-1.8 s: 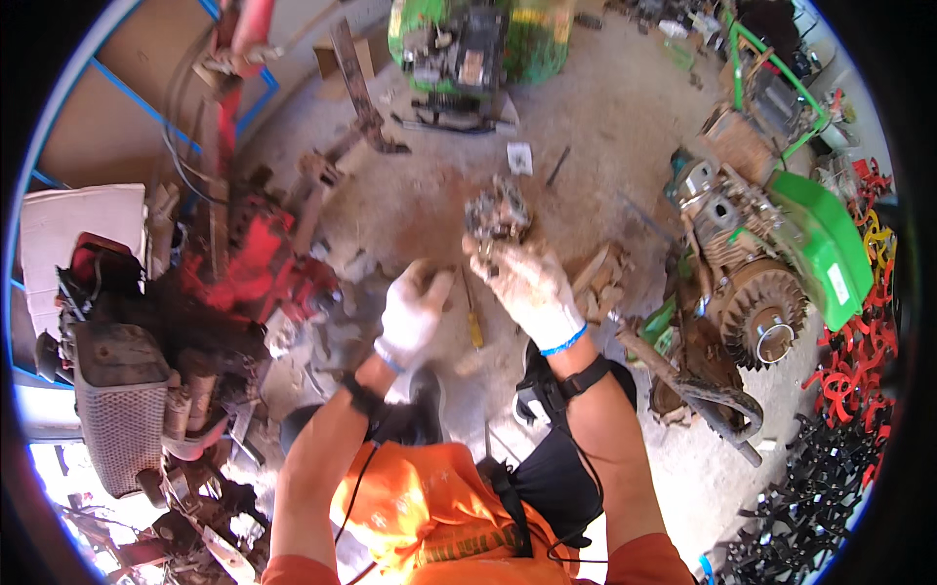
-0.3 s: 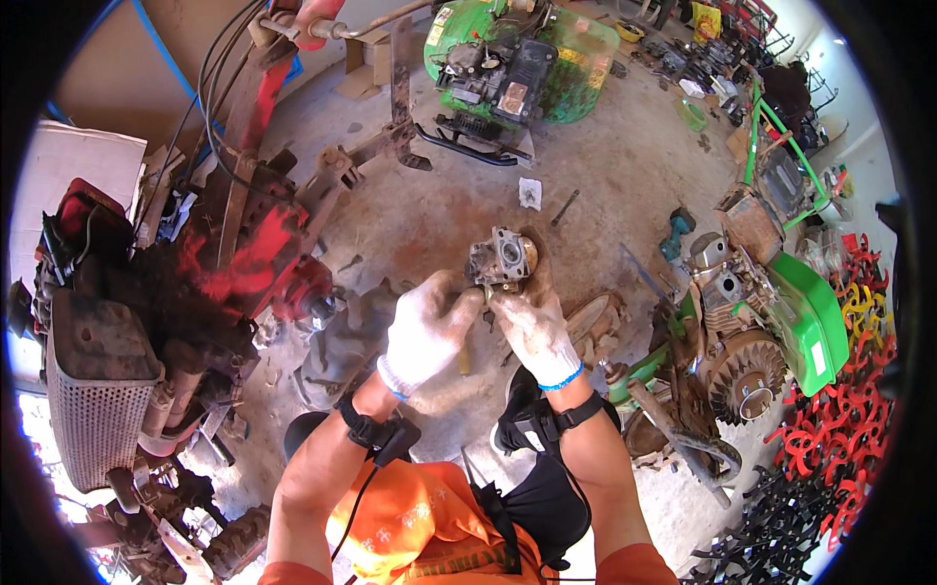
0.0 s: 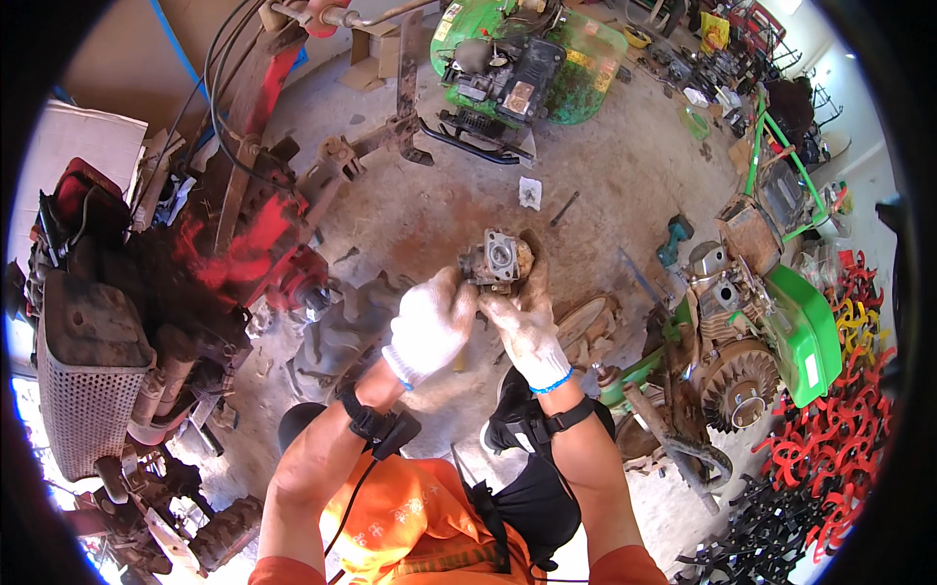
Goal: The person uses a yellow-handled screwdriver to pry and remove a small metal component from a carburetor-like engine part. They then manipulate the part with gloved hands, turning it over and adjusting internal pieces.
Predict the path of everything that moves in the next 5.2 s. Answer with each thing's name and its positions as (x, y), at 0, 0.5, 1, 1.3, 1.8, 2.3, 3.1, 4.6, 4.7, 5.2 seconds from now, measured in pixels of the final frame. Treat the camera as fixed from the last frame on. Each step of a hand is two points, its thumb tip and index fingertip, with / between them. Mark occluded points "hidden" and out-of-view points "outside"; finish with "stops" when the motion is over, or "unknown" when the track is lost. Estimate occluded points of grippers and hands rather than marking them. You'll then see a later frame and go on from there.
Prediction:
metal carburetor: (498, 262) (506, 260) (505, 262) (500, 266) (506, 265) (516, 259) (499, 265) (487, 262) (486, 261) (501, 262)
left hand: (468, 291)/(464, 288) (475, 293)/(470, 290) (472, 290)/(466, 286) (473, 295)/(465, 297) (478, 297)/(476, 291) (485, 292)/(484, 286) (472, 293)/(468, 297) (461, 289)/(463, 284) (457, 288)/(456, 281) (470, 289)/(466, 288)
right hand: (481, 297)/(527, 231) (490, 298)/(530, 232) (484, 297)/(531, 235) (484, 297)/(527, 235) (492, 299)/(533, 235) (506, 292)/(542, 234) (485, 298)/(521, 238) (471, 293)/(520, 237) (469, 291)/(512, 236) (483, 291)/(526, 237)

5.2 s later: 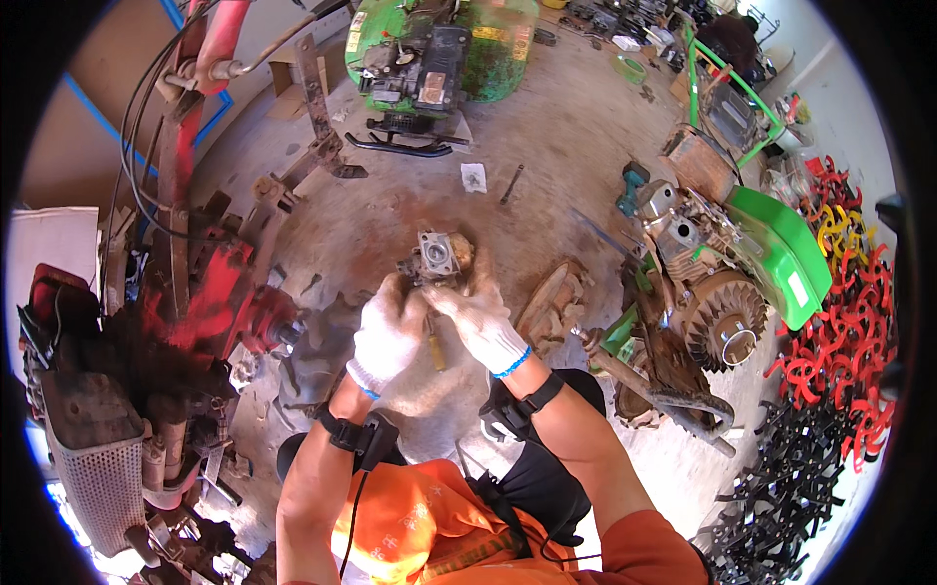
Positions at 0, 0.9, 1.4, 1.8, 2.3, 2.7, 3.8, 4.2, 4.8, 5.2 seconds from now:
metal carburetor: (438, 257) (453, 253) (477, 255) (506, 283) (462, 255) (445, 256) (457, 246) stops
small round brass cover: hidden (444, 288) (467, 288) (494, 318) (451, 290) hidden hidden hidden hidden hidden
left hand: (416, 291)/(414, 290) (418, 287)/(424, 286) (421, 363)/(419, 366) (415, 380)/(413, 378) (409, 308)/(401, 289) (439, 320)/(425, 292) (394, 289)/(409, 294) (422, 306)/(416, 287) (435, 310)/(434, 298) (428, 293)/(429, 283)
right hand: (425, 290)/(459, 226) (461, 276)/(458, 241) (496, 280)/(482, 252) (525, 300)/(508, 283) (473, 278)/(458, 245) (457, 285)/(454, 230) (472, 260)/(456, 241) (483, 255)/(454, 230) (492, 252)/(440, 235) (488, 244)/(446, 236)

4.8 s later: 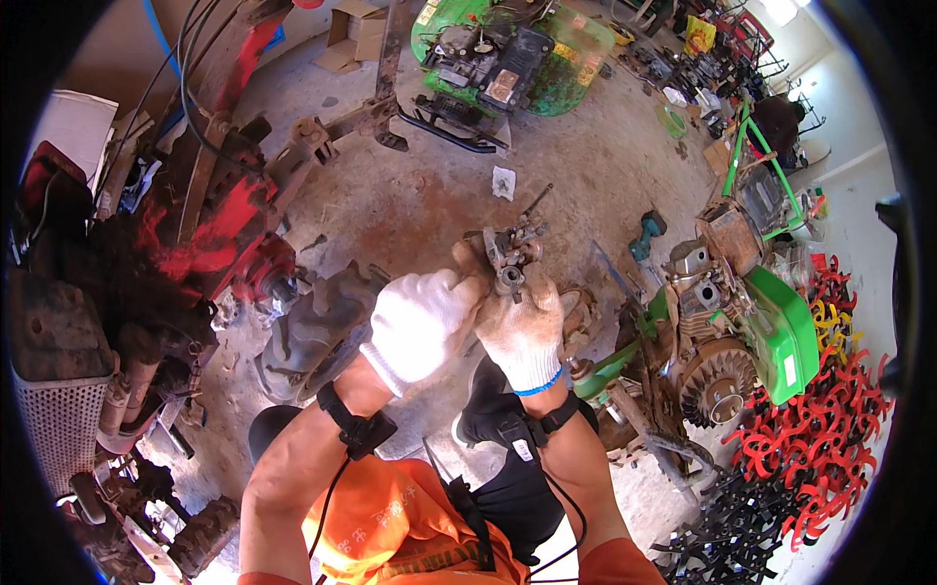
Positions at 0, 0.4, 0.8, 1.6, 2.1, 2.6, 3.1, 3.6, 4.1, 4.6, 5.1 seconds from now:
metal carburetor: (512, 252) (516, 248) (504, 251) (495, 256) (499, 261) (505, 255) (506, 252) (516, 258) (522, 258) (539, 253) (541, 252)
left hand: (467, 307)/(471, 295) (472, 288)/(473, 279) (476, 278)/(478, 289) (474, 290)/(459, 283) (471, 286)/(465, 284) (492, 319)/(490, 284) (478, 299)/(484, 279) (462, 276)/(468, 257) (460, 274)/(469, 257) (460, 285)/(472, 266) (463, 286)/(471, 267)
right hand: (540, 265)/(492, 233) (539, 257)/(500, 236) (476, 298)/(491, 277) (464, 308)/(472, 283) (471, 303)/(479, 290) (515, 274)/(485, 272) (500, 287)/(485, 272) (520, 278)/(502, 257) (539, 280)/(510, 245) (572, 263)/(509, 239) (574, 256)/(530, 265)

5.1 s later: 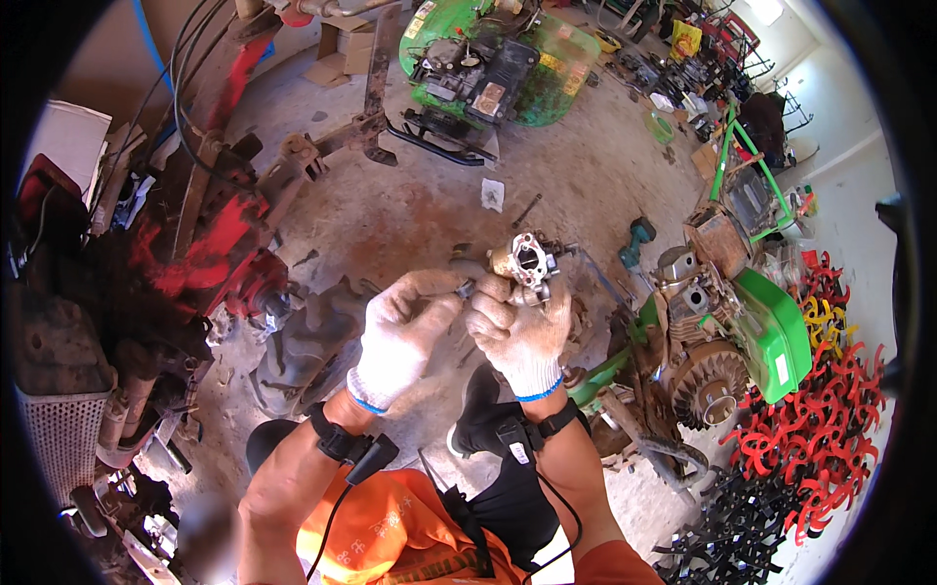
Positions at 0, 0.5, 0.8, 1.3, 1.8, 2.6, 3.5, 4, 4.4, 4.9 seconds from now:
metal carburetor: (529, 265) (514, 278) (521, 280) (531, 288) (516, 281) (519, 282) (526, 269) (529, 261) (534, 255) (522, 252)
small dark round valve piece: (466, 290) (474, 297) (479, 302) (480, 303) (477, 303) (473, 303) (462, 285) (462, 284) (465, 285) (433, 322)
left hand: (452, 300)/(460, 281) (454, 312)/(466, 295) (462, 314)/(477, 285) (462, 326)/(470, 291) (470, 327)/(480, 295) (463, 318)/(468, 293) (450, 300)/(458, 282) (451, 295)/(457, 279) (455, 295)/(461, 279) (427, 330)/(431, 322)
right hand: (561, 267)/(518, 277) (480, 301)/(485, 271) (488, 303)/(490, 273) (490, 318)/(505, 273) (489, 316)/(499, 282) (481, 315)/(491, 281) (542, 295)/(502, 252) (540, 275)/(510, 263) (556, 273)/(514, 259) (537, 268)/(500, 260)

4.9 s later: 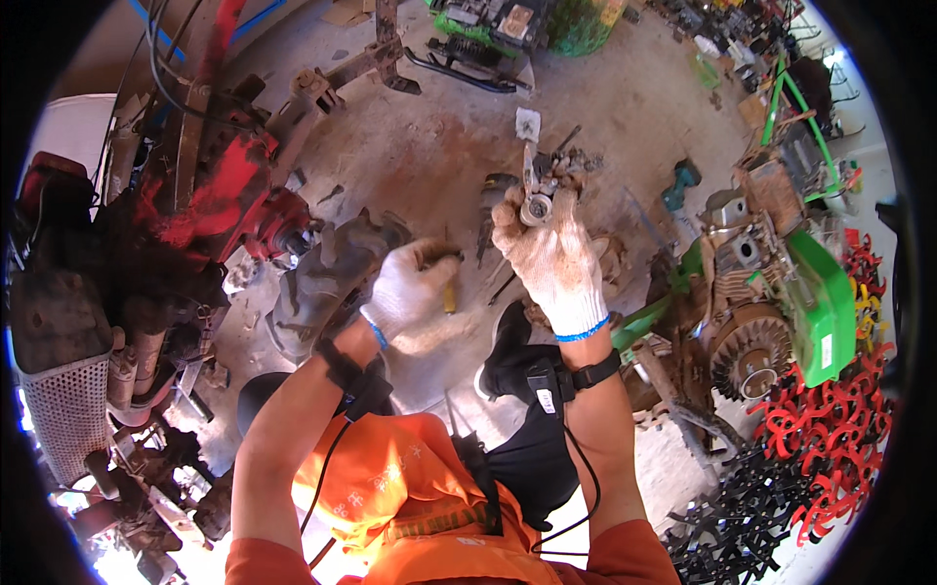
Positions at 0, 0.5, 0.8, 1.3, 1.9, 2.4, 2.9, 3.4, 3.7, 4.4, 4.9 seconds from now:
metal carburetor: (553, 177) (595, 213) (607, 228) (579, 212) (550, 209) (568, 204) (570, 210) (569, 205) (559, 198) (530, 222) (516, 218)
small dark round valve piece: (458, 254) hidden hidden hidden hidden hidden hidden (408, 334) (439, 289) (492, 260) (474, 273)
left hand: (451, 263)/(456, 255) (427, 322)/(424, 316) (427, 322)/(419, 314) (417, 332)/(407, 324) (390, 349)/(387, 346) (398, 355)/(395, 348) (421, 349)/(401, 338) (413, 340)/(402, 333) (438, 299)/(441, 288) (486, 285)/(505, 267) (484, 284)/(493, 266)
right hand: (570, 195)/(527, 185) (615, 238)/(566, 219) (612, 227)/(576, 222) (598, 228)/(547, 216) (554, 224)/(538, 227) (603, 225)/(550, 211) (599, 226)/(547, 218) (579, 229)/(542, 221) (561, 215)/(537, 210) (492, 262)/(500, 225) (480, 245)/(492, 218)

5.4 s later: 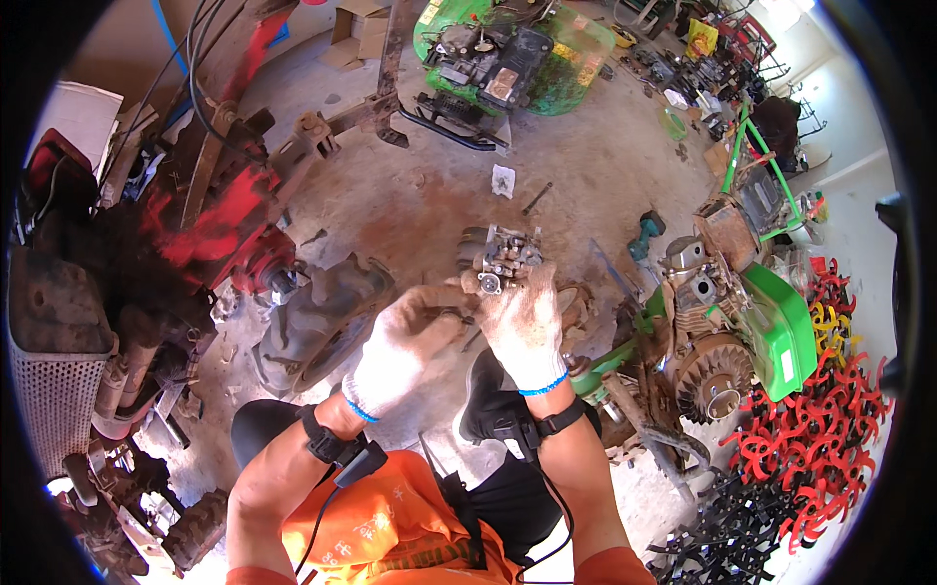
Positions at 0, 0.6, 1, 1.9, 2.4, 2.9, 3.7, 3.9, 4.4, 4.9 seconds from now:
metal carburetor: (508, 257) (510, 268) (506, 268) (506, 267) (525, 264) (519, 257) (514, 261) (515, 261) (525, 264) (526, 263)
small dark round valve piece: (455, 309) (447, 302) (455, 295) (465, 300) (479, 296) (480, 289) hidden hidden hidden hidden
left hand: (457, 322)/(467, 303) (466, 316)/(453, 285) (468, 300)/(448, 282) (469, 310)/(449, 288) (466, 302)/(480, 319) (462, 293)/(480, 315) (480, 314)/(467, 301) (481, 317)/(471, 302) (486, 321)/(474, 302) (488, 326)/(481, 316)
right hand: (512, 269)/(475, 263) (511, 292)/(492, 264) (495, 299)/(476, 279) (481, 301)/(494, 262) (491, 297)/(498, 263) (493, 285)/(478, 275) (494, 293)/(487, 265) (500, 294)/(488, 259) (513, 289)/(474, 265) (511, 287)/(485, 241)

